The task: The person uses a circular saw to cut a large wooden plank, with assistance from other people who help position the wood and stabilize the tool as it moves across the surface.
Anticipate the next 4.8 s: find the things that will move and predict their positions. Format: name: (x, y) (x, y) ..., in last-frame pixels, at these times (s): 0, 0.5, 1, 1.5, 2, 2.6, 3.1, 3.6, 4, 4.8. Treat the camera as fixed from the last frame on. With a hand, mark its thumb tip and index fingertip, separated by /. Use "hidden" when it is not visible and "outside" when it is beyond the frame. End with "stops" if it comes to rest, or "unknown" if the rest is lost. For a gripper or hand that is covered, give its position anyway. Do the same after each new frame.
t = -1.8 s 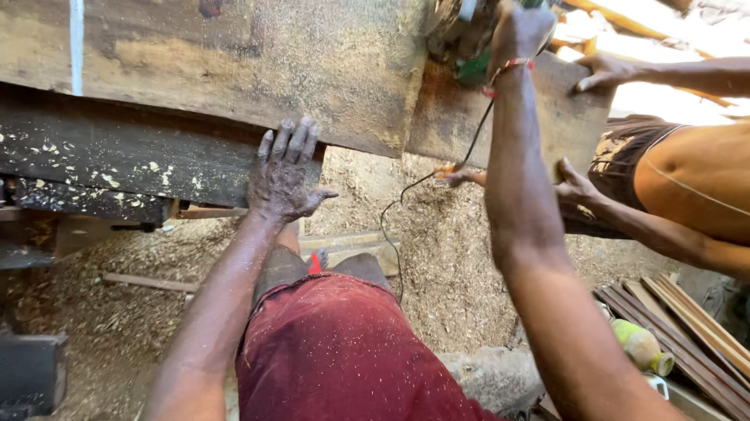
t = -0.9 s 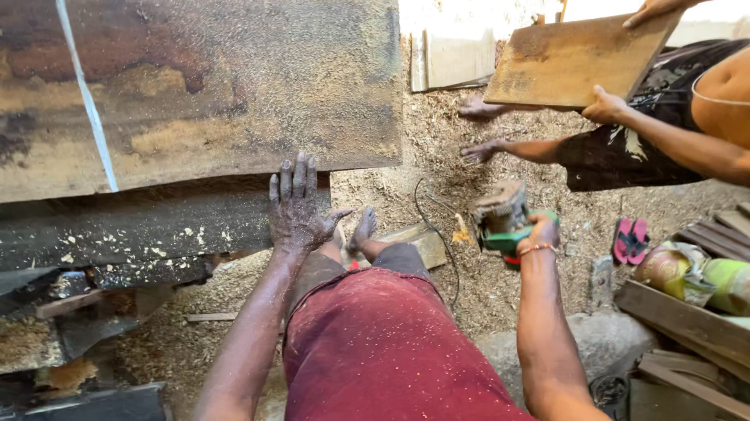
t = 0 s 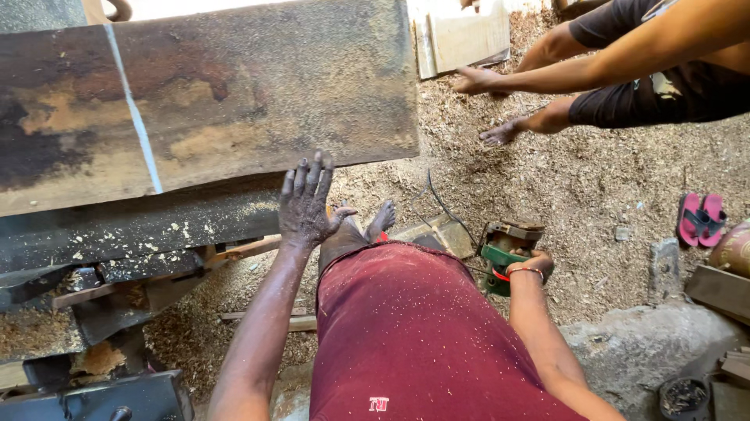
green circular saw: (511, 254) (506, 251) (504, 253) (519, 241) (448, 221) (348, 206) (339, 202) (341, 188) (340, 186) (332, 180)
left hand: (354, 211)/(319, 160) (315, 200)/(252, 166) (298, 202)/(241, 167) (301, 206)/(254, 160) (286, 194)/(241, 157) (283, 182)/(230, 152) (284, 171)/(237, 143) (276, 170)/(239, 137) (274, 181)/(236, 144) (279, 190)/(229, 158)
right hand: (536, 246)/(532, 247) (535, 254)/(531, 255) (533, 259)/(529, 260) (541, 248)/(542, 247) (471, 238)/(474, 220) (360, 216)/(364, 202) (351, 209)/(357, 189) (357, 193)/(360, 179) (354, 191)/(360, 172) (346, 185)/(349, 175)

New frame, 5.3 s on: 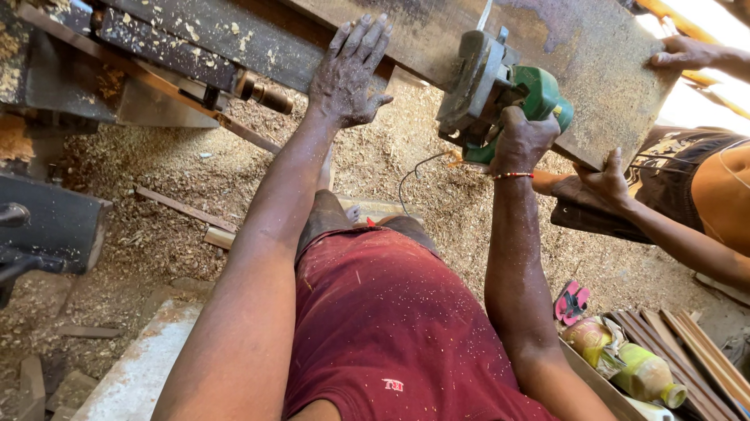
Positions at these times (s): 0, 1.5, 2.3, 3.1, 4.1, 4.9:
green circular saw: (498, 98) (532, 47) (542, 26) (544, 25) (461, 235) (467, 230)
left hand: (390, 102)/(384, 33) (380, 121)/(376, 52) (373, 125)/(369, 57) (369, 126)/(367, 59) (375, 117)/(375, 56) (343, 114)/(336, 51)
right hand: (511, 113)/(517, 105) (525, 58)/(532, 54) (535, 37)/(539, 33) (570, 9)/(572, 10) (490, 234)/(486, 231) (494, 233)/(489, 228)

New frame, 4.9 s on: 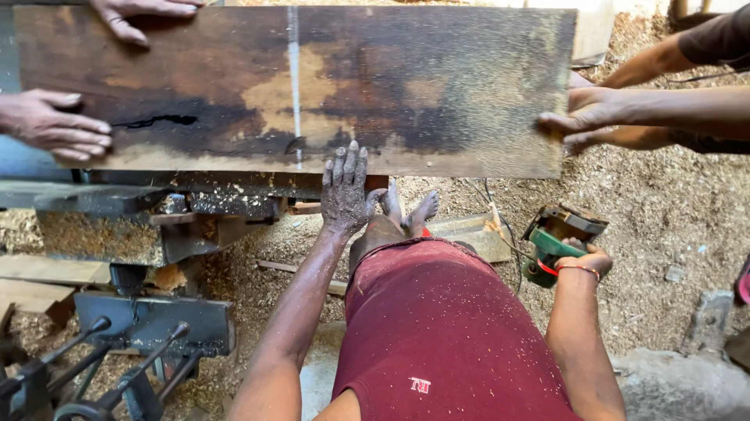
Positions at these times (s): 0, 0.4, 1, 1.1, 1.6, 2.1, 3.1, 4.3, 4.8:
green circular saw: (560, 241) (546, 239) (553, 226) (556, 224) (520, 224) (413, 203) (379, 171) (379, 156) (381, 142)
left hand: (385, 189)/(361, 150) (347, 175)/(305, 139) (322, 145)/(291, 108) (322, 145)/(291, 109) (319, 139)/(286, 105) (314, 138)/(280, 103) stops
right hand: (595, 238)/(587, 233) (578, 234)/(574, 234) (582, 233)/(583, 232) (585, 233)/(589, 227) (542, 235)/(546, 222) (429, 214)/(435, 195) (383, 178)/(395, 170) (390, 167)/(394, 161) (390, 151)/(395, 142)

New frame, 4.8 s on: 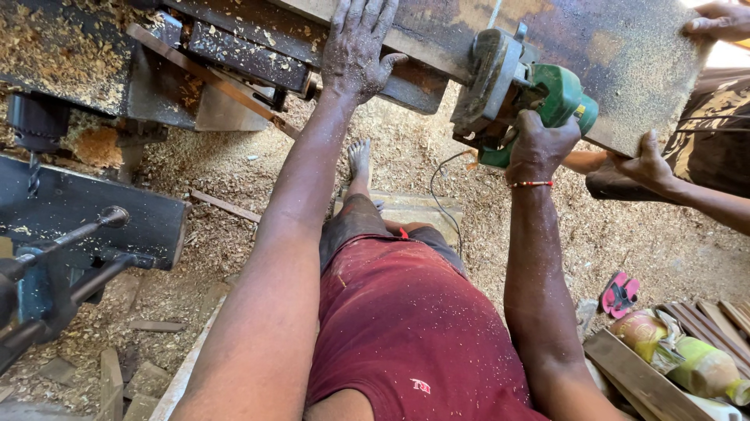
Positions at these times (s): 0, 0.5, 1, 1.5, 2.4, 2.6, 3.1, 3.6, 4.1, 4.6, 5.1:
green circular saw: (519, 97) (530, 73) (552, 32) outside outside outside (578, 113) (511, 217) (515, 226) (512, 232) (512, 238)
left hand: (407, 53)/outside (412, 56)/outside (410, 62)/outside (408, 71)/outside (408, 80)/(396, 6) (406, 83)/(394, 9) (409, 80)/(396, 7) (411, 80)/(399, 5) (412, 81)/(392, 1) (388, 86)/outside (385, 94)/outside
right hand: (526, 111)/(537, 104) (541, 89)/(553, 80) (561, 45)/(568, 32) (582, 10)/(592, 1) outside outside (606, 116)/(607, 115) (542, 214)/(539, 213) (537, 228)/(535, 229) (534, 232)/(530, 231) (529, 234)/(525, 234)

